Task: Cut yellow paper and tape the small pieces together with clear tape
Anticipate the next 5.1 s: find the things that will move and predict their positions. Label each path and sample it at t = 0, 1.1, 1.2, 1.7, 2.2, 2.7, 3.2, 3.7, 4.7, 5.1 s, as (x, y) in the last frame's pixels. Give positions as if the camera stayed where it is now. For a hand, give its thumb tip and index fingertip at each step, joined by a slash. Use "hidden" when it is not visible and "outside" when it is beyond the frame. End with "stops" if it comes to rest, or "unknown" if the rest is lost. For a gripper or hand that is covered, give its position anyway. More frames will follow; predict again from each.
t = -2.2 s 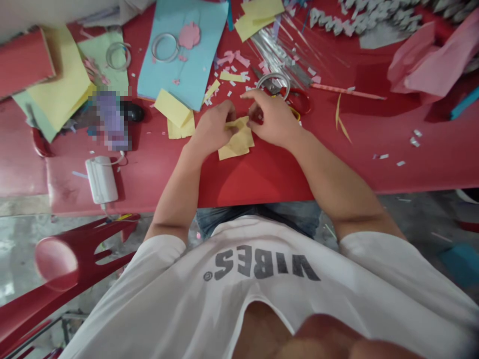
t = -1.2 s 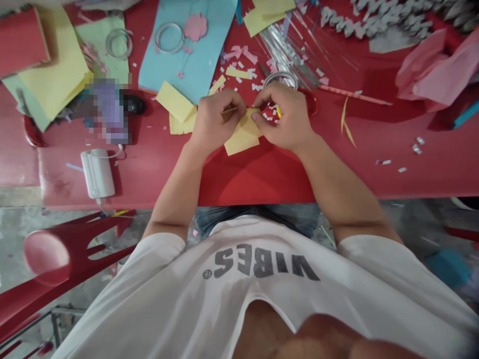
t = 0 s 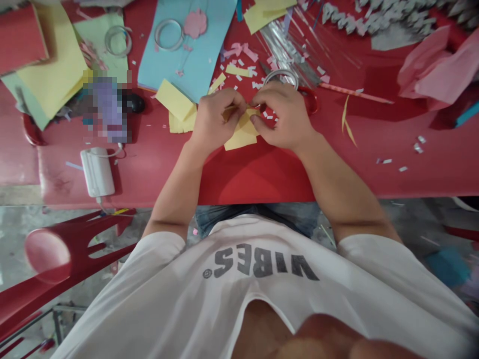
yellow paper sheets: (242, 129) (241, 132) (241, 132) (243, 127) (246, 126) (250, 115) (247, 110) (251, 103) (253, 117) (255, 111)
left hand: (242, 114)/(243, 114) (247, 108)/(237, 108) (250, 108)/(237, 108) (251, 104)/(239, 106) (250, 110)/(246, 103) (245, 105)/(236, 103) (240, 93)/(234, 97) (227, 82)/(226, 95) (252, 107)/(246, 105) (249, 111)/(252, 112)
right hand: (249, 120)/(249, 110) (245, 123)/(246, 117) (246, 122)/(246, 118) (249, 116)/(249, 110) (249, 109)/(253, 109) (264, 93)/(265, 100) (259, 94)/(266, 94) (270, 84)/(274, 84) (252, 101)/(263, 107) (253, 111)/(263, 109)

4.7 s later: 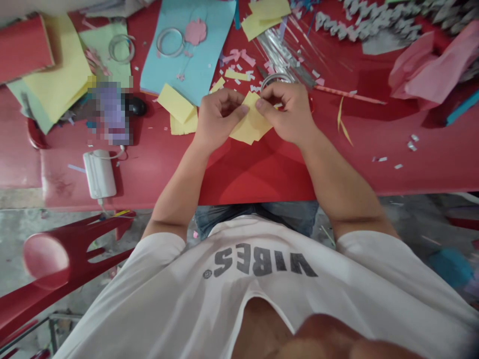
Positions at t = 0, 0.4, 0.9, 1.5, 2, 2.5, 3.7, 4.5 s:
yellow paper sheets: (251, 118) (254, 111) (253, 108) (252, 110) (250, 99) (248, 104) (260, 100) (255, 121)
left hand: (251, 108)/(245, 106) (247, 112)/(250, 112) (244, 112)/(242, 115) (245, 113)/(245, 109) (243, 111)/(243, 110) (241, 109)/(240, 106) (244, 102)/(246, 107) (251, 106)/(248, 104)
right hand: (251, 102)/(261, 108) (252, 112)/(261, 110) (257, 108)/(261, 111) (258, 110)/(256, 112) (255, 126)/(253, 114) (252, 117)/(252, 107) (256, 112)/(254, 99) (254, 109)/(255, 111)

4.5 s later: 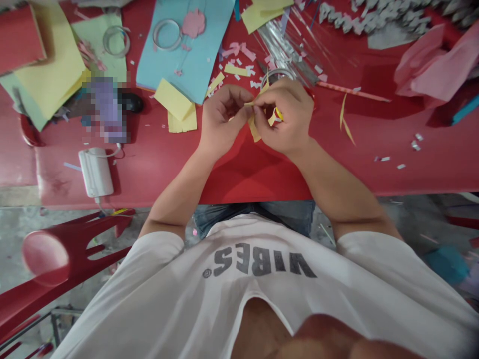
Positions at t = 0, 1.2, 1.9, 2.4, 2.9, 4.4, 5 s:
left hand: (251, 103)/(248, 101) (255, 113)/(246, 104) (251, 107)/(243, 100) (251, 102)/(241, 99) (249, 103)/(242, 99) (249, 107)/(241, 99) (250, 110)/(245, 102)

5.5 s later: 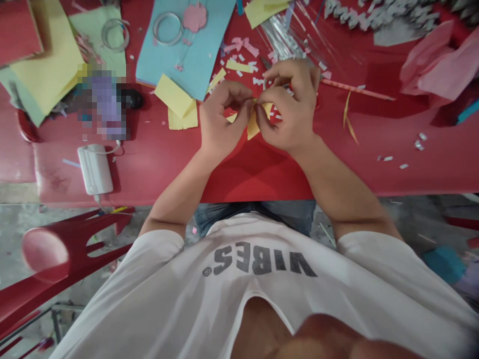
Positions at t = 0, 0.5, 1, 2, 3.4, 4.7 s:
yellow paper sheets: (254, 120) (254, 122) (256, 122) (262, 113) (258, 111) (236, 81)
left hand: (253, 106)/(248, 99) (254, 109)/(251, 102) (258, 111)/(254, 105) (254, 109)/(250, 99) (241, 90)/(235, 80) (239, 83)/(233, 78)
right hand: (253, 112)/(260, 106) (256, 112)/(262, 109) (254, 118)/(261, 110) (254, 111)/(261, 88) (265, 97)/(279, 57) (287, 75)/(289, 82)

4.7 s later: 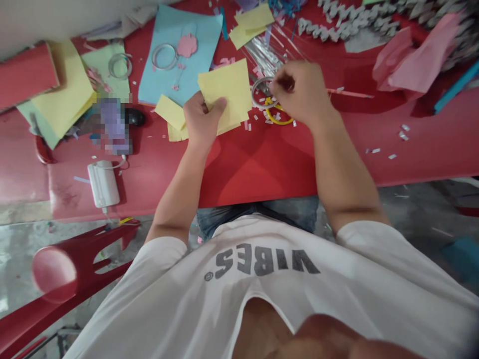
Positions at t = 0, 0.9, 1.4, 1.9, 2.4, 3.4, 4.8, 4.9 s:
yellow paper sheets: (226, 95) (192, 76) (185, 64) (189, 67) (199, 70) stops
scissors with yellow and red handles: (275, 104) (294, 65) (244, 90) (236, 112) (238, 109) stops
left hand: (229, 97)/(223, 93) (194, 81)/(191, 82) (181, 73)/(182, 75) (186, 76)/(186, 81) (195, 84)/(187, 84) (200, 86)/(192, 80) (199, 89)/(191, 81) (200, 91)/(191, 83)
right hand: (269, 86)/(272, 92) (304, 47)/(295, 76) (249, 107)/(239, 100) (231, 131)/(234, 128) (233, 131)/(237, 129) (234, 127)/(239, 129) (234, 131)/(240, 129) (234, 131)/(240, 130)

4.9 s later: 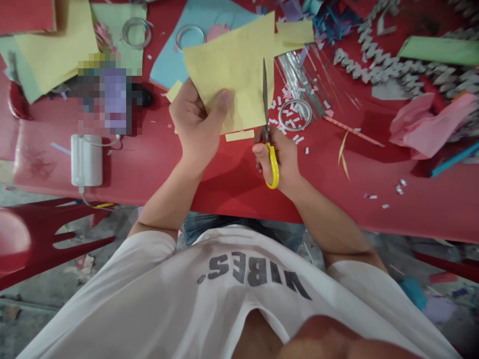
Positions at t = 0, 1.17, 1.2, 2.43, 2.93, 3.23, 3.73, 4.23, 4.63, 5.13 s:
yellow paper sheets: (233, 75) (233, 82) (233, 82) (246, 101) (246, 101) (246, 101) (246, 101) (247, 101) (245, 101) (249, 91)
scissors with yellow and red handles: (267, 129) (265, 135) (265, 135) hidden (278, 126) (279, 125) (279, 124) (281, 123) (285, 117) (313, 101)
left hand: (230, 100)/(219, 85) (228, 95)/(222, 86) (228, 96)/(222, 86) (243, 111)/(239, 106) (242, 113)/(237, 104) (244, 111)/(236, 105) (245, 112)/(237, 105) (246, 114)/(238, 108) (244, 112)/(237, 103) (245, 113)/(242, 97)
right hand: (254, 152)/(256, 147) (264, 169)/(254, 146) (264, 170)/(254, 147) unknown

